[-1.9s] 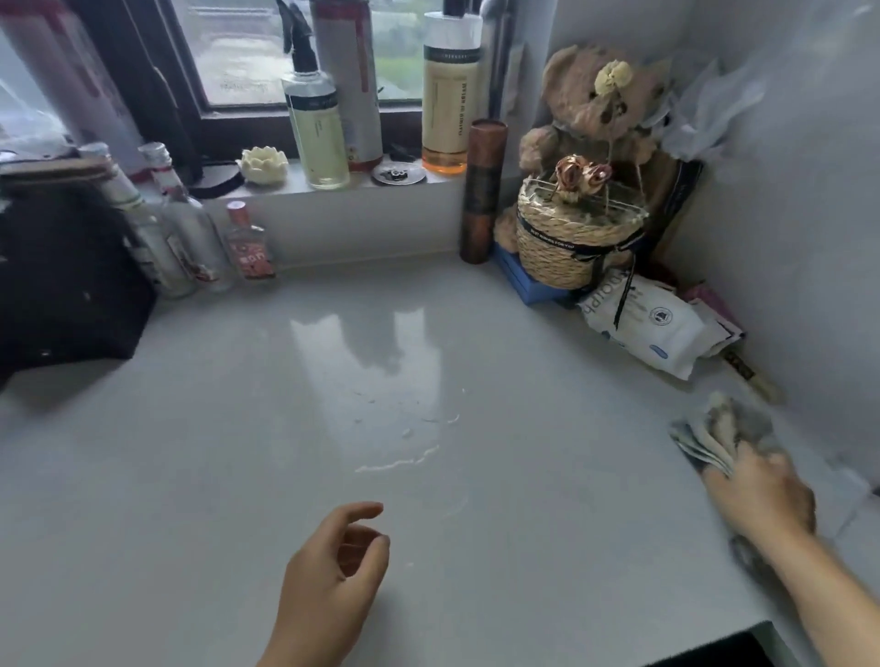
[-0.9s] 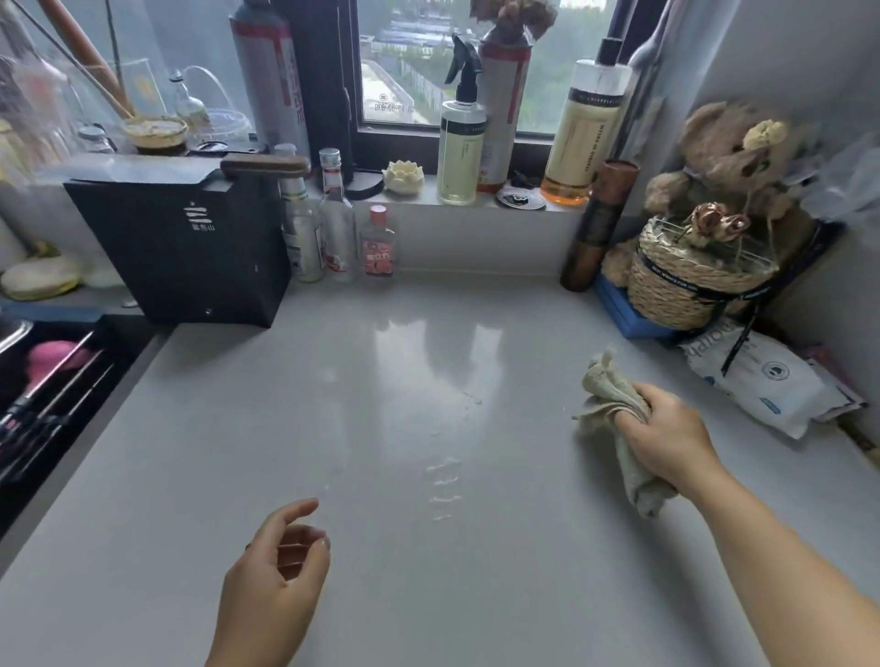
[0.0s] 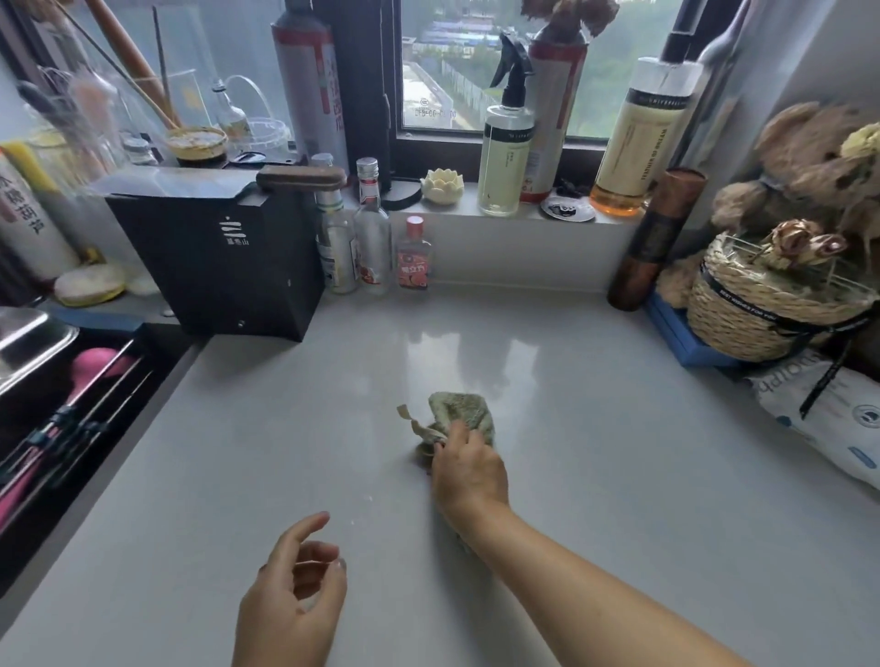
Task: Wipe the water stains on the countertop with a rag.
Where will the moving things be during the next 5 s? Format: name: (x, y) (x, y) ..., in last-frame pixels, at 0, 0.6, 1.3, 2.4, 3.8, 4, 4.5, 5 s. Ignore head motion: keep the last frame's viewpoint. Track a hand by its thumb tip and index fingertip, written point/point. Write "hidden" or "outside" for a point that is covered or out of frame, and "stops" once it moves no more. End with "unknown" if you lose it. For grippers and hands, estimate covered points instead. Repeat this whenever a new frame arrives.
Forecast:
gray-green rag: (457, 424) (664, 444) (411, 434) (630, 552) (546, 324) (475, 322) (383, 327) (311, 365)
left hand: (339, 565)/(344, 524) (315, 489)/(319, 451) (325, 486)/(326, 451) (545, 547)/(549, 501) (276, 544)/(258, 485) (224, 500)/(209, 448) (136, 475)/(128, 428) (135, 490)/(112, 451)
right hand: (440, 435)/(455, 424) (627, 444)/(666, 452) (411, 427)/(405, 414) (601, 586)/(605, 528) (550, 306)/(553, 302) (474, 320)/(481, 316) (388, 317)/(389, 301) (311, 384)/(317, 360)

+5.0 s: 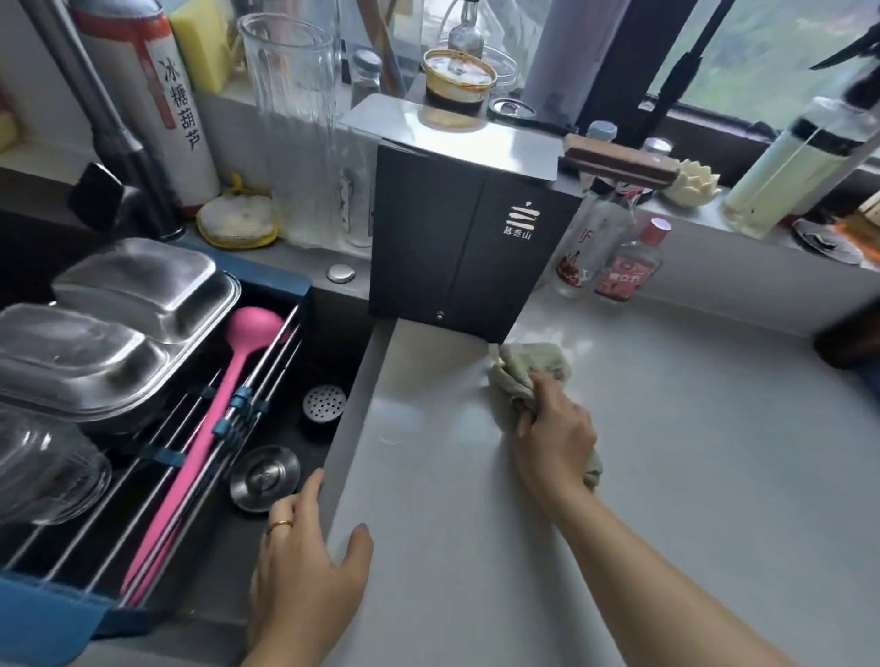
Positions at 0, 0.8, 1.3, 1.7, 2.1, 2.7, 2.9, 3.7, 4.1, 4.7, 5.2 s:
gray-green rag: (529, 385) (357, 383) (732, 490) outside (676, 527) outside outside outside outside outside (586, 592)
left hand: (357, 519)/(318, 461) (309, 545)/(289, 485) (438, 592)/(406, 498) (604, 636)/(553, 526) outside/(562, 565) outside/(682, 618) outside/(709, 626) outside/(711, 649) outside/(626, 657) outside/(325, 634) outside/(295, 600)
right hand: (533, 411)/(532, 379) (352, 416)/(352, 373) (761, 499)/(741, 465) outside (684, 558)/(667, 504) outside outside outside outside outside/(872, 643) (610, 611)/(594, 572)

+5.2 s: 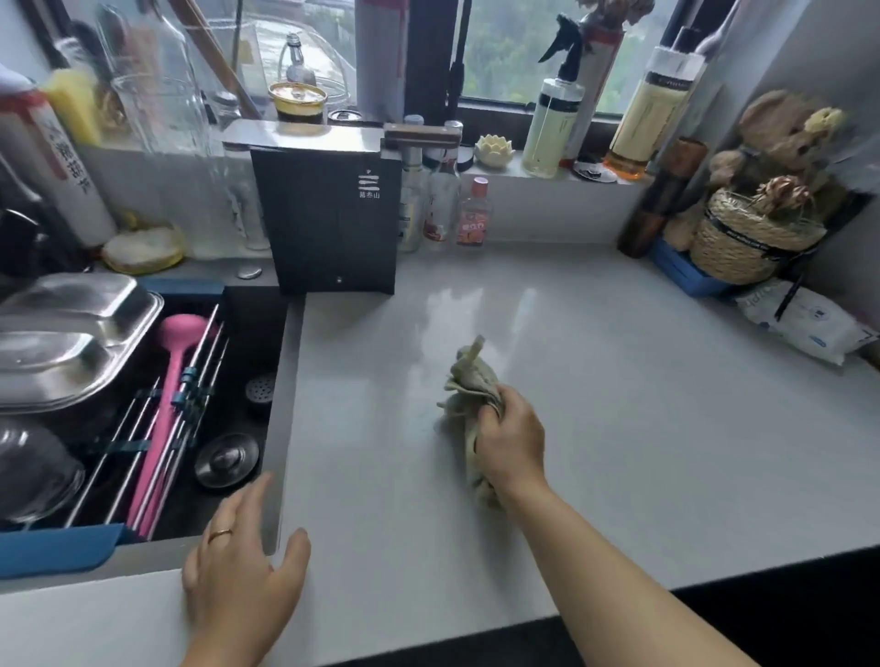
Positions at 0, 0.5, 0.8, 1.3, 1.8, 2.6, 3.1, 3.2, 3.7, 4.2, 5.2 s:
gray-green rag: (474, 406) (410, 473) (259, 428) (689, 404) (346, 361) (401, 309) (369, 339) (459, 369) (279, 441) (207, 547) (838, 432)
left hand: (307, 524)/(274, 469) (268, 561)/(258, 497) (218, 533)/(211, 474) (324, 456)/(298, 411) (328, 447)/(288, 409) (313, 448)/(270, 402) (313, 441)/(268, 403) (310, 440)/(268, 405) (149, 562)/(152, 532) outside (559, 425)/(536, 396)
right hand: (489, 408)/(478, 394) (387, 519)/(398, 485) (252, 459)/(260, 427) (691, 407)/(699, 407) (337, 375)/(343, 355) (392, 312)/(395, 301) (375, 338)/(365, 327) (464, 367)/(461, 351) (281, 463)/(277, 430) (177, 610)/(185, 543) (846, 433)/(852, 420)

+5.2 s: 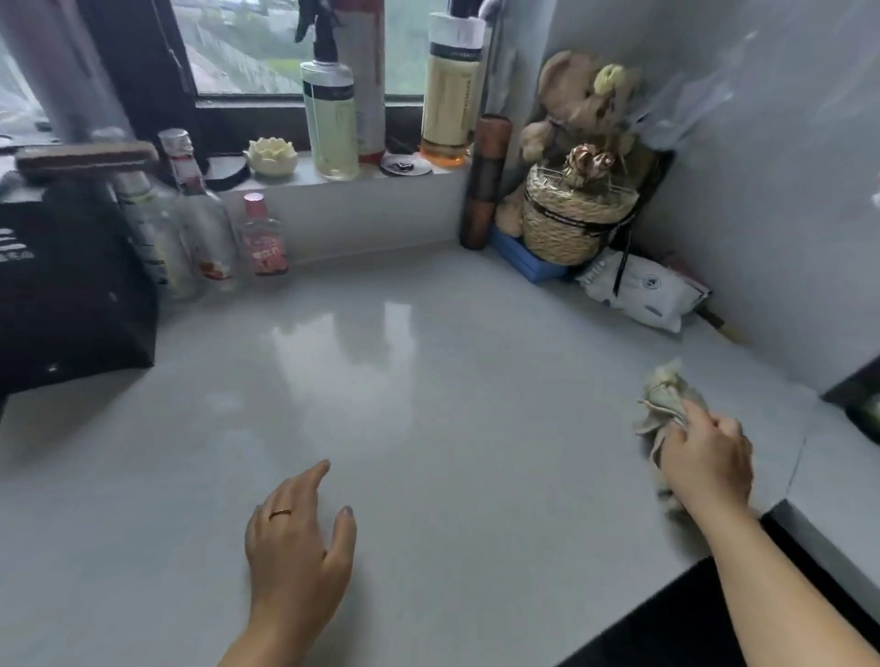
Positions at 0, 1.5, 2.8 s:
gray-green rag: (670, 424) (466, 270) (77, 549)
left hand: (344, 514)/(326, 472) (321, 438)/(285, 441) outside
right hand: (675, 425)/(681, 405) (467, 258)/(467, 260) (96, 643)/(56, 578)

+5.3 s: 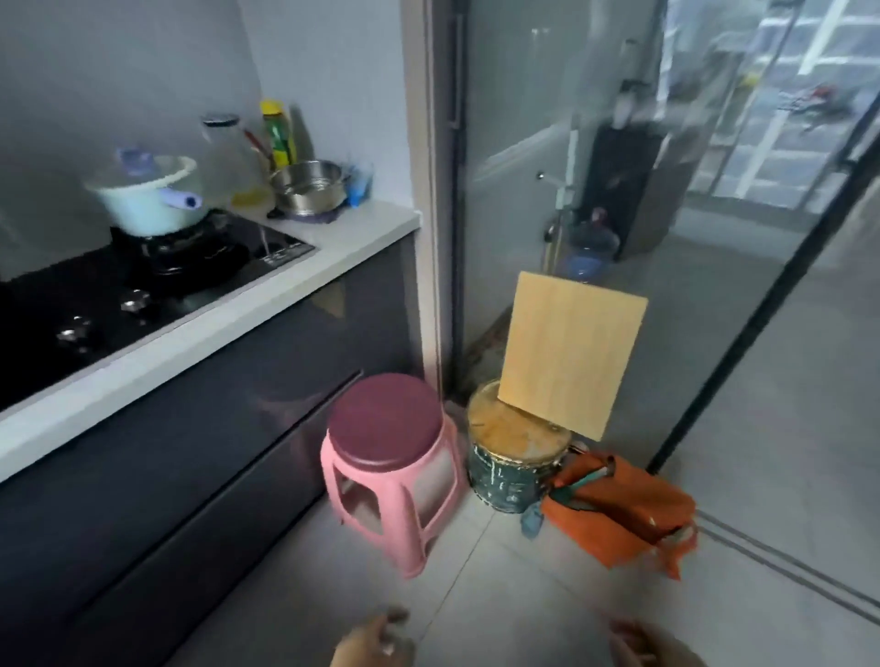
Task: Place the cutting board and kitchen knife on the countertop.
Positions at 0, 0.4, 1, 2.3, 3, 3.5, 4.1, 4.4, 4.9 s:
wooden cutting board: (571, 353) (571, 353) (562, 334) (418, 480) outside hidden hidden hidden hidden

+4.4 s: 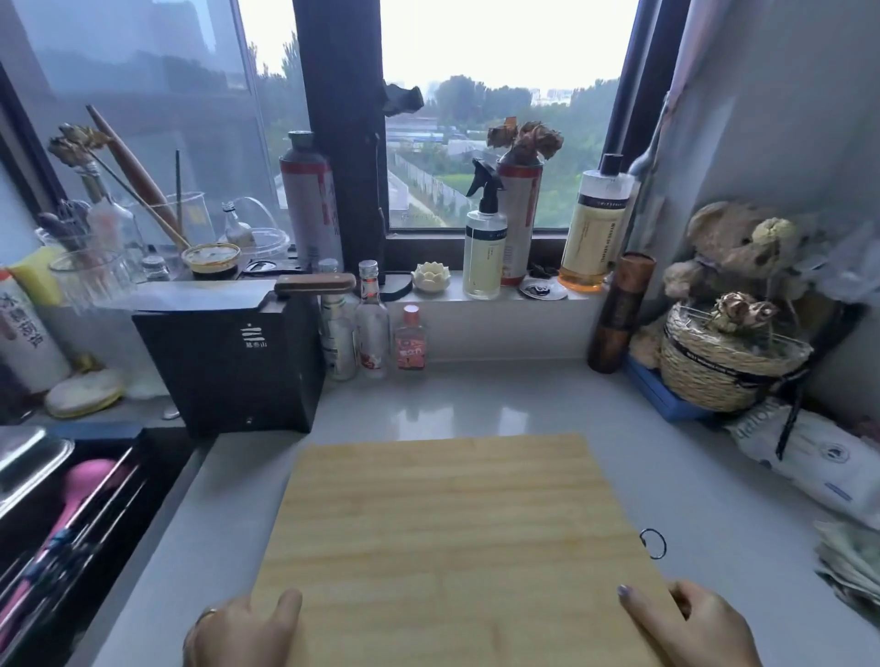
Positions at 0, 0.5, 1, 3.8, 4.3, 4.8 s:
gray-green rag: (853, 571) (853, 571) (853, 571) (853, 571) (661, 609) outside
left hand: (289, 585)/(268, 623) (296, 586)/(266, 608) (287, 596)/(249, 611) unknown
right hand: (615, 585)/(643, 614) (610, 574)/(623, 585) (601, 578)/(623, 591) unknown

